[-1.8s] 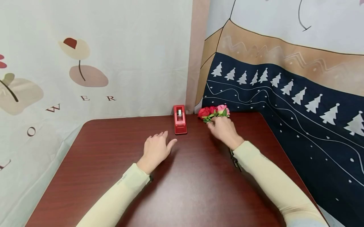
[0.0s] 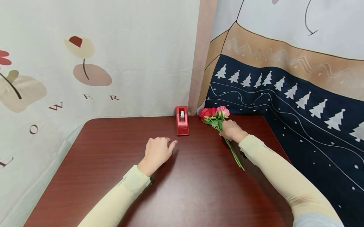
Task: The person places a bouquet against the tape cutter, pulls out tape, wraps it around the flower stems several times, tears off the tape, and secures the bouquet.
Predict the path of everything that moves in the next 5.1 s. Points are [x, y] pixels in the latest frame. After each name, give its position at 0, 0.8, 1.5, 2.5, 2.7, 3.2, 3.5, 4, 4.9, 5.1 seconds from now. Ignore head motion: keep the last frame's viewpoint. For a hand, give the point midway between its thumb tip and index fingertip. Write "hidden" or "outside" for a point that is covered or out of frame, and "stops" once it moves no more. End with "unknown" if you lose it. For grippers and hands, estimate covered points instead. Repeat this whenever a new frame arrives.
bouquet of red and pink roses: [220, 124] [220, 125] [219, 122] [171, 130] [169, 135] [171, 140] [170, 142] [168, 143] stops
left hand: [168, 142] [168, 143] [167, 143] [170, 138] [167, 140] [167, 139] [167, 137] [164, 137] stops
right hand: [219, 137] [220, 135] [219, 127] [181, 141] [177, 144] [175, 145] [173, 144] [177, 142] [177, 144] [178, 146]

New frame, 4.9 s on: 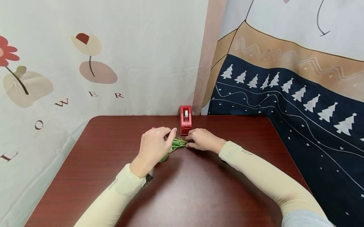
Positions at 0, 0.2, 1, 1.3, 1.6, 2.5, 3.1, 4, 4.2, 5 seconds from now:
strip of clear tape: hidden hidden hidden [187, 122] [187, 123] [188, 120] [188, 123] [188, 136] [188, 137] [188, 139]
left hand: [167, 136] [168, 136] [173, 130] [176, 128] [177, 129] [178, 129] [178, 129] [178, 129] [177, 129] [177, 138]
right hand: [181, 144] [182, 146] [182, 137] [186, 122] [183, 125] [184, 121] [183, 127] [184, 144] [184, 145] [185, 149]

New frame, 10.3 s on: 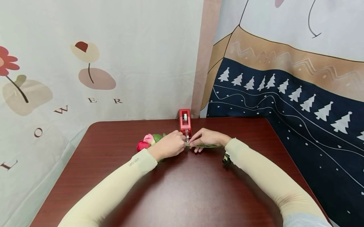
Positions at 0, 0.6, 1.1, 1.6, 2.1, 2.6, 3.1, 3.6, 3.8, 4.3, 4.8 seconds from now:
bouquet of red and pink roses: [162, 144] [162, 142] [162, 142] [163, 145] [162, 141] [161, 138] [161, 137] [160, 136] [160, 137] [161, 138] [163, 142]
left hand: [180, 147] [179, 144] [179, 148] [180, 147] [179, 147] [178, 146] [178, 142] [176, 140] [176, 140] [180, 143] [179, 144]

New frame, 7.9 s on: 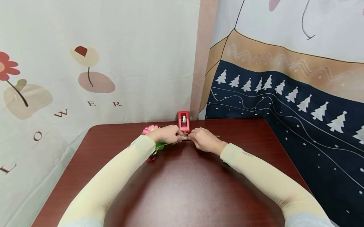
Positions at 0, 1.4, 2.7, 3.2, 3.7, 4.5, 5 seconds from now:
bouquet of red and pink roses: [162, 141] [160, 133] [160, 133] [160, 134] [160, 134] [159, 146] [160, 146]
left hand: [177, 141] [177, 139] [178, 137] [176, 138] [177, 139] [176, 148] [178, 146]

